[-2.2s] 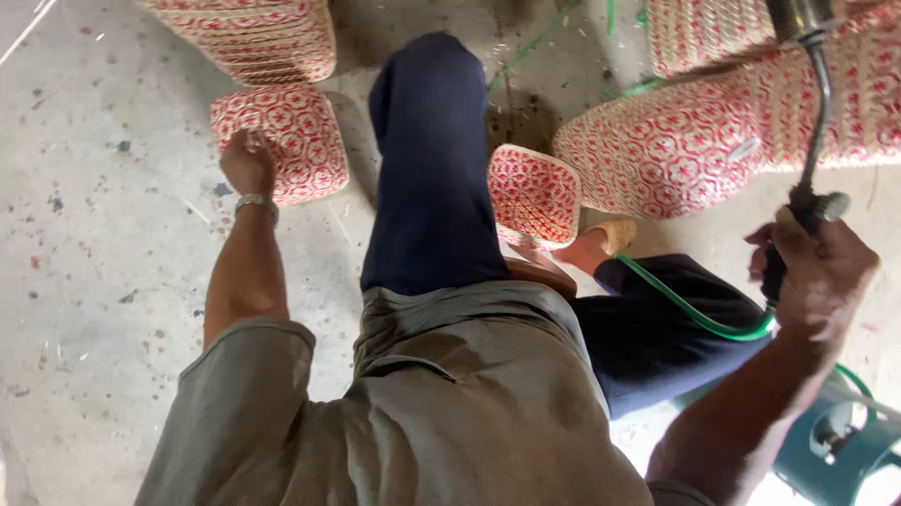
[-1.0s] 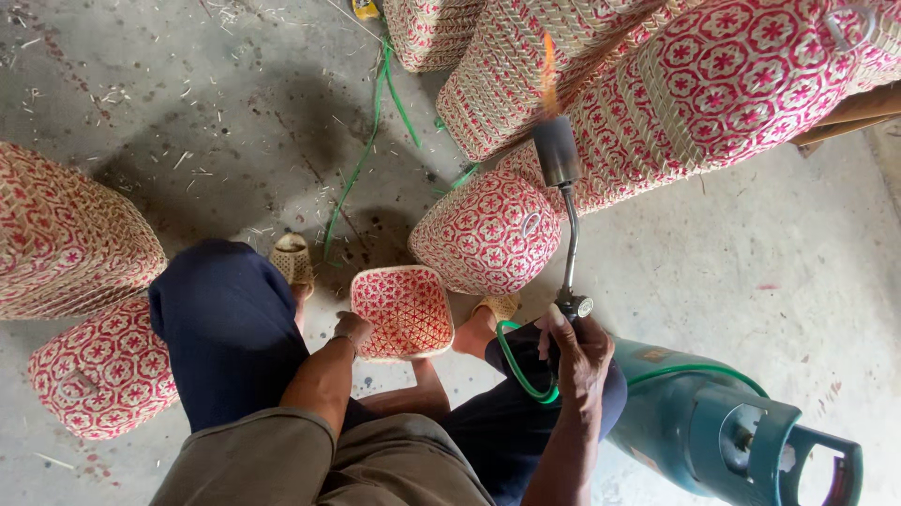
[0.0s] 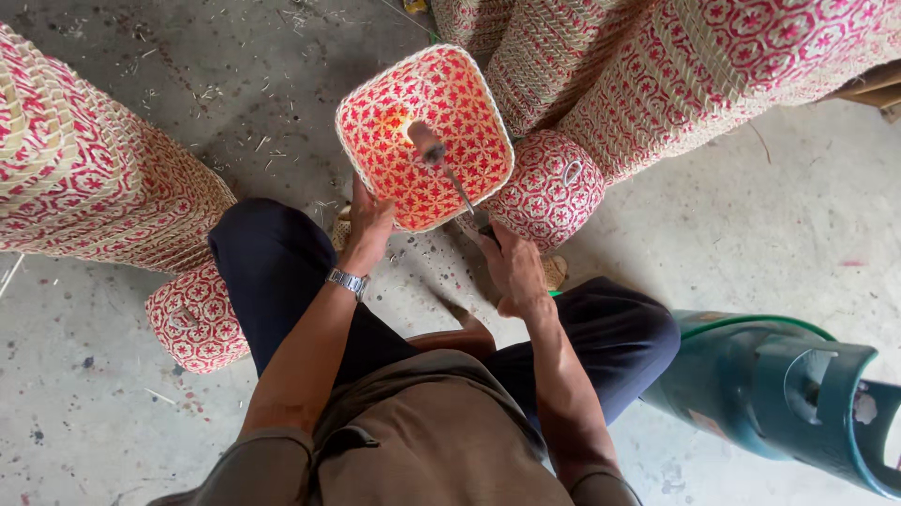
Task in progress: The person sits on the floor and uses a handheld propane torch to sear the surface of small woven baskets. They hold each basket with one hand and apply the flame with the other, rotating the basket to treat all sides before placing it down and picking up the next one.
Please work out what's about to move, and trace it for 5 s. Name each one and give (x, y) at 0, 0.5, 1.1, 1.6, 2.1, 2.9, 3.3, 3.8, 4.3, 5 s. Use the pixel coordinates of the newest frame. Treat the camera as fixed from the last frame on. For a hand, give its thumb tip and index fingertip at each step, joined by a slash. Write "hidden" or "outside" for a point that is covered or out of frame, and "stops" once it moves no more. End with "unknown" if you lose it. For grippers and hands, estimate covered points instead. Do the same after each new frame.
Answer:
handheld propane torch with green hose: (462, 197) (460, 203) (471, 208) (491, 206) (507, 201) (521, 181) (506, 174) (469, 181) (555, 170) (593, 127)
small red-patterned woven basket: (424, 136) (422, 138) (385, 121) (373, 120) (373, 109) (400, 140) (415, 157) (429, 171) (414, 147) (483, 205)
left hand: (395, 198)/(372, 159) (395, 199)/(365, 159) (374, 203)/(335, 170) (368, 198)/(325, 168) (341, 173)/(301, 130) (355, 186)/(322, 142) (366, 191)/(344, 147) (378, 199)/(366, 159) (387, 201)/(369, 178) (387, 219)/(356, 193)
right hand: (481, 241)/(486, 216) (489, 250)/(493, 232) (495, 261)/(500, 238) (518, 262)/(525, 250) (527, 253)/(538, 247) (533, 235)/(543, 233) (521, 229)/(529, 221) (500, 243)/(508, 236) (520, 228)/(536, 242) (555, 194)/(569, 210)

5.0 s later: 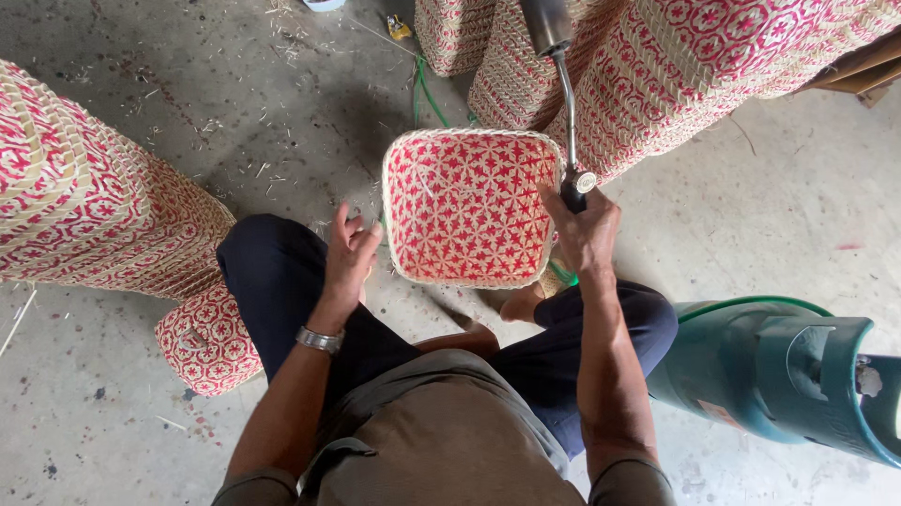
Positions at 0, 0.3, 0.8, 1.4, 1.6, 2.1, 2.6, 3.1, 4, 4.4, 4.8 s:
handheld propane torch with green hose: (572, 124) (527, 137) (486, 204) (458, 220) (460, 231) (436, 204) (482, 215) (515, 180) (523, 173) (515, 179) (468, 207)
small red-patterned woven basket: (472, 208) (464, 242) (430, 176) (362, 116) (347, 116) (366, 127) (335, 107) (357, 113) (384, 146) (391, 152) (409, 162)
left hand: (381, 229)/(350, 207) (390, 221)/(393, 206) (365, 209)/(377, 199) (330, 194)/(301, 171) (326, 198)/(292, 173) (338, 209)/(307, 179) (318, 195)/(296, 169) (307, 186)/(305, 164) (315, 167)/(318, 150) (325, 166)/(328, 155) (341, 168)/(347, 160)
right hand: (541, 192)/(557, 207) (529, 210)/(548, 222) (515, 252)/(524, 241) (493, 273)/(496, 248) (500, 275)/(503, 257) (464, 242)/(472, 218) (513, 263)/(520, 248) (531, 238)/(539, 231) (540, 225)/(550, 238) (533, 233)/(540, 229) (491, 246)/(502, 233)

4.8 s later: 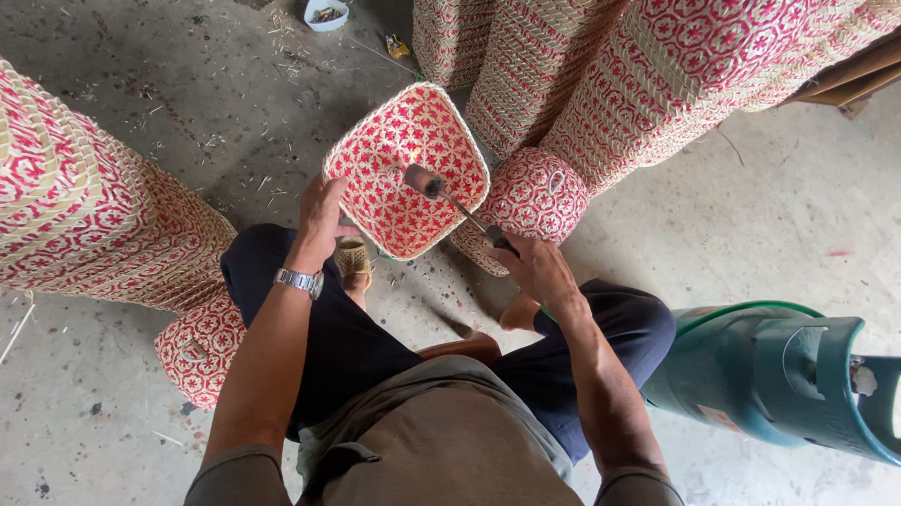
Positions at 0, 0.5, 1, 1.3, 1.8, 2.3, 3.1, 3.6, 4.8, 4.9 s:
handheld propane torch with green hose: (466, 212) (547, 190) (522, 200) (526, 199) (501, 208) (541, 183) (540, 190) (545, 175) (528, 191) (527, 189)
small red-patterned woven basket: (407, 170) (384, 156) (363, 115) (385, 167) (396, 159) (384, 172) (346, 125) (341, 110) (350, 119) (349, 110)
left hand: (341, 178)/(346, 171) (319, 148)/(312, 132) (344, 102)/(355, 64) (354, 143)/(362, 104) (374, 167)/(371, 147) (315, 160)/(323, 157) (237, 136)/(249, 132) (250, 141)/(274, 125) stops
right hand: (490, 249)/(500, 237) (569, 245)/(575, 271) (546, 254)/(558, 274) (547, 252)/(551, 267) (538, 253)/(545, 266) (568, 227)/(571, 250) (582, 237)/(580, 258) (570, 227)/(575, 254) (563, 239)/(570, 261) (559, 243)/(563, 264)

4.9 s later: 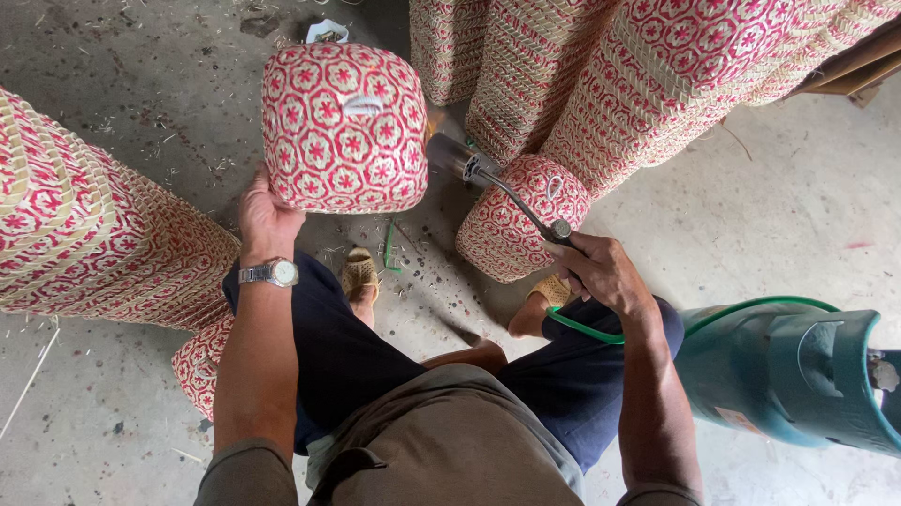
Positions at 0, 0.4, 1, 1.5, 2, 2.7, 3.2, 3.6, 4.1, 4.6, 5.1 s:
handheld propane torch with green hose: (518, 198) (496, 210) (506, 200) (512, 183) (494, 162) (480, 222) (537, 181) (527, 160) (516, 176) (563, 175) (513, 166)
small red-patterned woven basket: (345, 128) (330, 118) (332, 115) (335, 115) (367, 148) (343, 129) (368, 154) (366, 125) (303, 120) (104, 238) (166, 395)
left hand: (256, 161)/(275, 149) (260, 159)/(275, 140) (269, 158)/(280, 153) (261, 153)/(275, 151) (318, 177)/(325, 175) (285, 159)/(295, 148) (293, 166)/(307, 158) (308, 149)/(316, 145) (197, 158)/(206, 150) (35, 350)/(11, 306) (130, 481)/(125, 456)
right hand: (551, 251)/(558, 271) (536, 264)/(531, 265) (532, 252)/(540, 268) (545, 230)/(554, 251) (534, 205)/(538, 220) (525, 260)/(523, 263) (565, 211)/(572, 237) (557, 212)/(568, 241) (560, 215)/(570, 242) (576, 219)/(575, 239) (537, 218)/(545, 243)

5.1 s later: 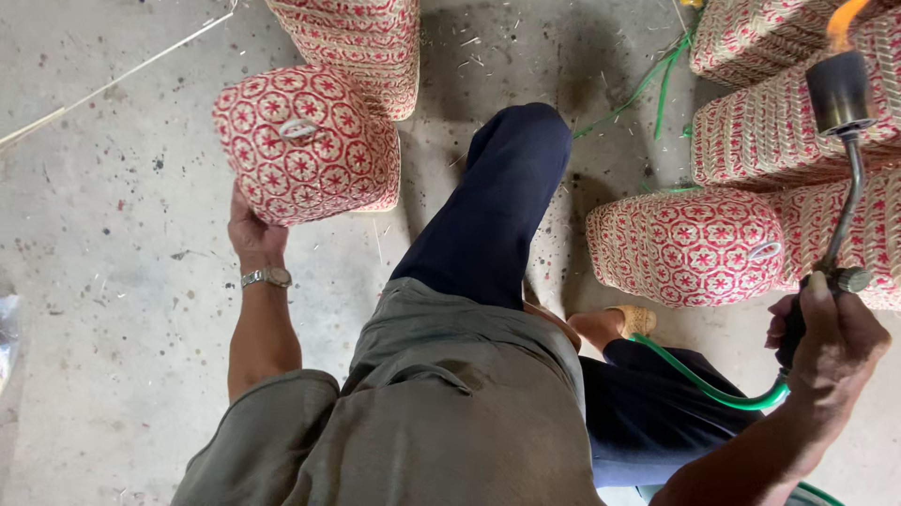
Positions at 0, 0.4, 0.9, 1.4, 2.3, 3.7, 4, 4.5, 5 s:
handheld propane torch with green hose: (846, 218) (839, 221) (816, 203) (795, 213) (883, 323) (813, 283) (804, 270) (787, 253) (783, 250)
small red-patterned woven basket: (303, 143) (341, 159) (336, 156) (348, 160) (332, 156) stops
short stack of nested woven baskets: (686, 247) (686, 247) (686, 247) (686, 247) (686, 247) (643, 145) (656, 117) (643, 129) (613, 117)
left hand: (239, 188)/(243, 164) (277, 179)/(287, 163) (364, 172)/(310, 144) (366, 168)/(326, 137) (676, 220)/(692, 200) (646, 166)/(637, 116) (630, 177)/(605, 137) (653, 187)/(629, 200) (560, 142)/(558, 148)
right hand: (814, 283)/(784, 308) (821, 281)/(793, 311) (794, 282)/(775, 302) (775, 286)/(762, 290) (823, 374)/(807, 370) (778, 327)/(763, 332) (769, 309)/(754, 319) (759, 294)/(745, 308) (756, 294)/(743, 305)

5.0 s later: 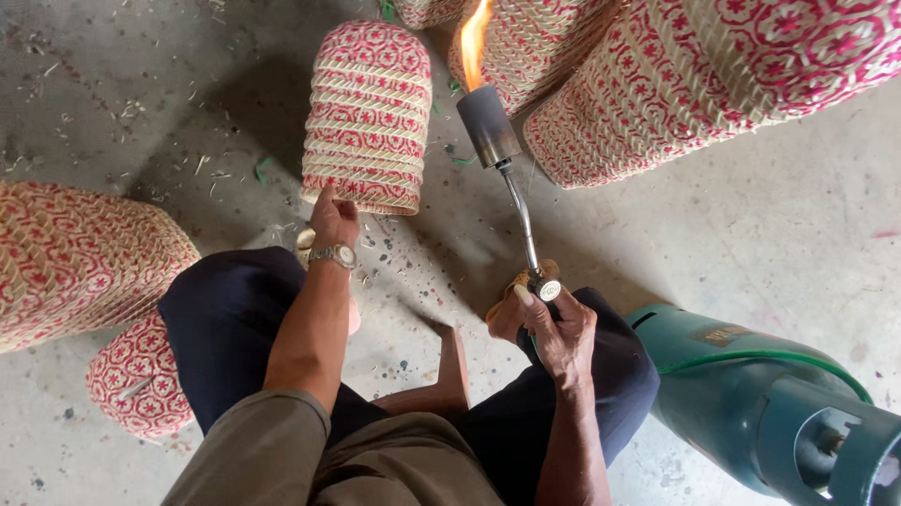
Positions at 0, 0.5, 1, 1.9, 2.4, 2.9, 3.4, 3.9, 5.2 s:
handheld propane torch with green hose: (524, 225) (493, 222) (487, 224) (487, 226) (519, 247) (509, 291) (464, 328) (453, 334) (468, 364)
short stack of nested woven baskets: (367, 118) (358, 120) (359, 123) (349, 159) (358, 212) outside stops
small red-patterned woven basket: hidden hidden hidden hidden (281, 209) (183, 272) (204, 288) (171, 308) (97, 231)
left hand: (333, 189)/(340, 191) (330, 169)/(325, 172) (332, 167)/(319, 164) (328, 184)/(318, 186) (350, 186)/(332, 219) (230, 243)/(219, 214) (160, 237)/(156, 210) outside/(37, 290) outside
right hand: (521, 294)/(524, 305) (493, 289)/(496, 293) (485, 290)/(490, 292) (491, 295)/(498, 298) (513, 324)/(518, 327) (497, 363)/(503, 364) (497, 402)/(512, 396) (499, 415)/(518, 396) (511, 447)/(527, 427)

